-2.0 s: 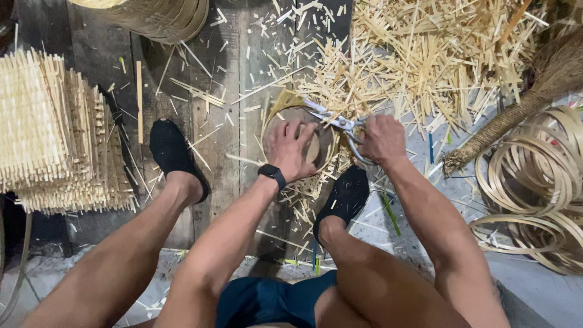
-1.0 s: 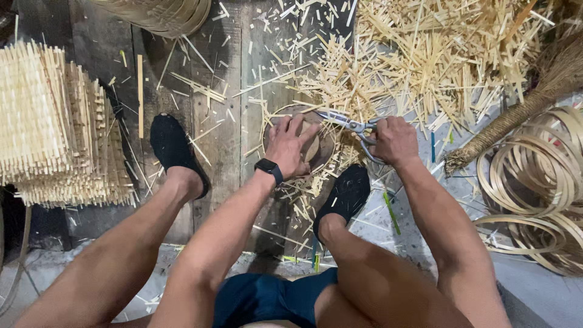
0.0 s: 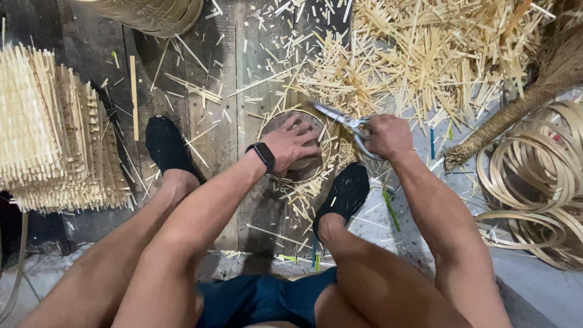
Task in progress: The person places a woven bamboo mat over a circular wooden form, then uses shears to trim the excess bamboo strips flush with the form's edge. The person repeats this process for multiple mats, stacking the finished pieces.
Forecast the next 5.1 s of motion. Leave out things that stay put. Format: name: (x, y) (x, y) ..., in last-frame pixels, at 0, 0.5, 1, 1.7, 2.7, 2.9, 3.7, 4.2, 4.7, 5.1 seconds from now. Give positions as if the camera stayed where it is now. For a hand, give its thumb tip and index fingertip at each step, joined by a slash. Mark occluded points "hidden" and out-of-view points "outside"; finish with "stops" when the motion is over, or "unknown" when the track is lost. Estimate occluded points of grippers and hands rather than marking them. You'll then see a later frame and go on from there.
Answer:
metal shears: (350, 123) (400, 102) stops
round wooden form: (294, 146) (304, 141) (303, 146) (303, 144) (311, 135) (319, 127) (328, 144) (399, 138) (391, 140) (389, 134)
round woven bamboo tray: (294, 146) (304, 140) (305, 143) (303, 142) (302, 126) (314, 117) (304, 125) (277, 118) (238, 7) outside
left hand: (279, 169)/(321, 149) (299, 111)/(290, 100) (303, 108)/(299, 104) (274, 135)/(268, 132) (286, 139)/(279, 116) (300, 139)/(290, 116) (277, 110)/(283, 109) (319, 131)/(292, 103) (229, 84)/(237, 64) outside
right hand: (361, 134)/(374, 133) (355, 137)/(360, 129) (331, 130)/(334, 132) (335, 145)/(338, 149) (311, 154)/(339, 120) (314, 142)/(335, 122) (344, 142)/(336, 133) (376, 149)/(422, 127) (373, 146)/(417, 125) (370, 140)/(414, 119)

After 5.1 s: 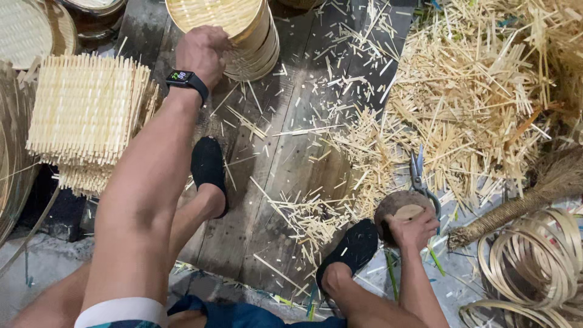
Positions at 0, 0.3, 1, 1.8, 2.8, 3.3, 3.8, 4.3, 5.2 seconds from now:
round wooden form: (404, 216) (405, 215) (330, 171) (321, 169) (321, 169) hidden hidden hidden hidden
round woven bamboo tray: (215, 7) (219, 13) (216, 27) stops
woven bamboo mat: (82, 105) (82, 105) (82, 105) (96, 124) (30, 114) (308, 156) (329, 173) (329, 168) (345, 174)
bunch of bamboo hoops: (527, 264) (527, 264) (527, 264) (527, 264) (527, 264) (527, 264) (527, 264) (527, 264) (527, 276)
left hand: (218, 49)/(223, 46) (225, 54)/(229, 51) (306, 163)/(302, 151) (137, 159)/(108, 143) outside (260, 157)/(255, 149) (294, 168)/(288, 145) (288, 165)/(278, 144) (259, 153)/(240, 134)
right hand: (387, 217)/(429, 208) (388, 217)/(429, 207) (357, 188)/(350, 181) (346, 207)/(345, 204) (347, 210)/(345, 207) (379, 192)/(367, 187) (354, 194)/(361, 194) (439, 209)/(447, 211) (471, 263)/(481, 260)

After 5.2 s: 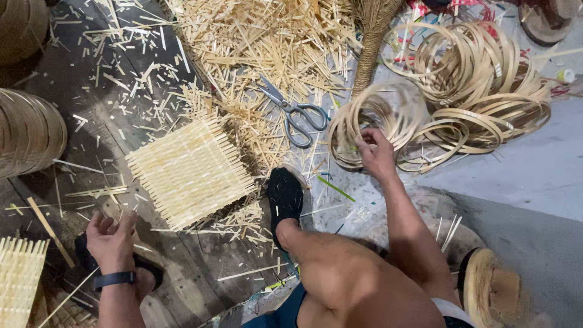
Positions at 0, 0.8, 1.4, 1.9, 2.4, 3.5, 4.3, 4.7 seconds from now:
thin bamboo hoop: hidden (415, 86) (369, 100) (277, 167) (256, 246) (184, 189) (159, 176) (152, 168)
bunch of bamboo hoops: (372, 126) (358, 135) stops
thin bamboo hoop: hidden hidden (364, 108) (419, 129) (380, 134) stops
left hand: (130, 215)/(99, 214) (95, 216)/(54, 209) (316, 142)/(303, 107) (213, 141)/(226, 145) (170, 172)/(241, 178) (113, 196)/(143, 188) (92, 191)/(112, 207) (95, 186)/(110, 200)
right hand: (355, 141)/(361, 132) (397, 117)/(399, 112) (365, 145)/(360, 143) (375, 137)/(389, 123) (234, 214)/(214, 208) (209, 143)/(210, 134) (222, 146)/(223, 171) (221, 151)/(212, 166)

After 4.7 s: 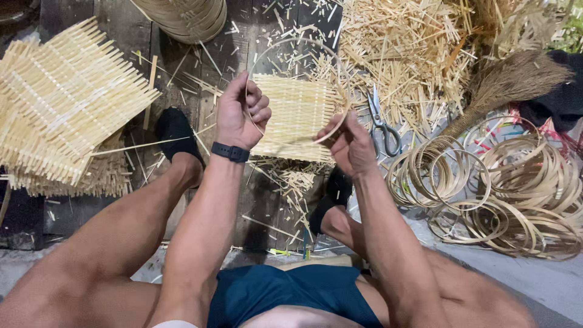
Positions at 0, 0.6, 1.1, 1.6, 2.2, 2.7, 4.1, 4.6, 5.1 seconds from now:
thin bamboo hoop: (297, 91) (285, 82) (284, 78) (296, 80) (304, 122) (299, 105) (290, 128) (288, 130) (287, 132)
left hand: (244, 74)/(247, 92) (229, 88)/(238, 100) (232, 91)/(242, 104) (244, 86)/(250, 104) (262, 90)/(266, 105) (246, 85)/(251, 103) (256, 127)/(251, 121) (255, 132)/(249, 128) (255, 124)/(251, 124)
right hand: (357, 113)/(336, 121) (286, 139)/(286, 142) (304, 135)/(301, 136) (285, 156)/(290, 164) (363, 100)/(350, 125) (359, 105)/(343, 122) (324, 126)/(326, 123) (323, 126)/(326, 123) (321, 128)/(322, 126)

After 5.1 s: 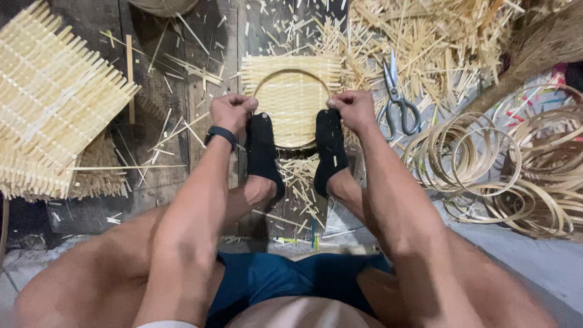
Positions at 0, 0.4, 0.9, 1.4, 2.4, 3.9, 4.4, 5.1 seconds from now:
metal shears: (394, 95) (394, 95) (394, 95) (394, 95) (394, 95) (352, 107) (354, 106) (358, 106)
round wooden form: hidden hidden hidden hidden (292, 140) (313, 104) (314, 108) (312, 110)
woven bamboo mat: (291, 100) (294, 81) (293, 72) (300, 58) (299, 76) (335, 85) (335, 90) (340, 89)
thin bamboo hoop: (291, 108) (291, 100) (290, 97) (296, 94) (290, 99) (311, 105) (311, 108) (310, 111)
left hand: (255, 102)/(251, 102) (286, 69)/(285, 59) (282, 61)/(282, 58) (284, 61)/(285, 53) (298, 77)/(290, 62) (330, 128)/(314, 86) (319, 138)/(328, 96) (328, 129)/(311, 84)
right hand: (330, 102)/(331, 100) (267, 144)/(274, 107) (278, 133)/(268, 110) (271, 137)/(268, 106) (349, 38)/(338, 44) (351, 126)/(368, 114) (361, 117)/(374, 115) (361, 121)/(380, 112)

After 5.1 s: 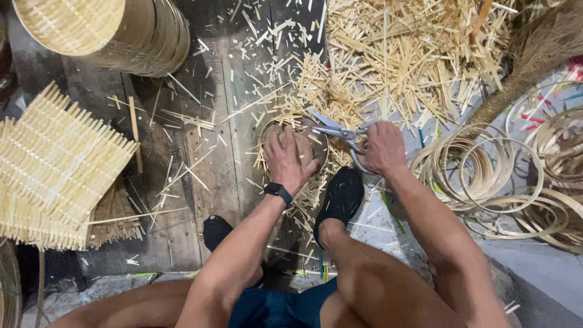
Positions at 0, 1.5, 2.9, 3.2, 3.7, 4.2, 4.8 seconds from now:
metal shears: (347, 135) (330, 129) (340, 130) (332, 128) (395, 113) stops
woven bamboo mat: (294, 146) (287, 145) (289, 149) (290, 151) (293, 151) (300, 156) (297, 156)
left hand: (316, 163)/(290, 123) (305, 164)/(287, 125) (305, 175)/(308, 134) (300, 182)/(315, 142) (288, 118)/(279, 109) (309, 120)/(303, 117) (269, 146)/(264, 143)
right hand: (356, 147)/(374, 136) (339, 144)/(356, 128) (351, 142)/(364, 136) (344, 144)/(358, 123) (384, 139)/(412, 126) (329, 144)/(333, 147) (329, 159)/(333, 158)

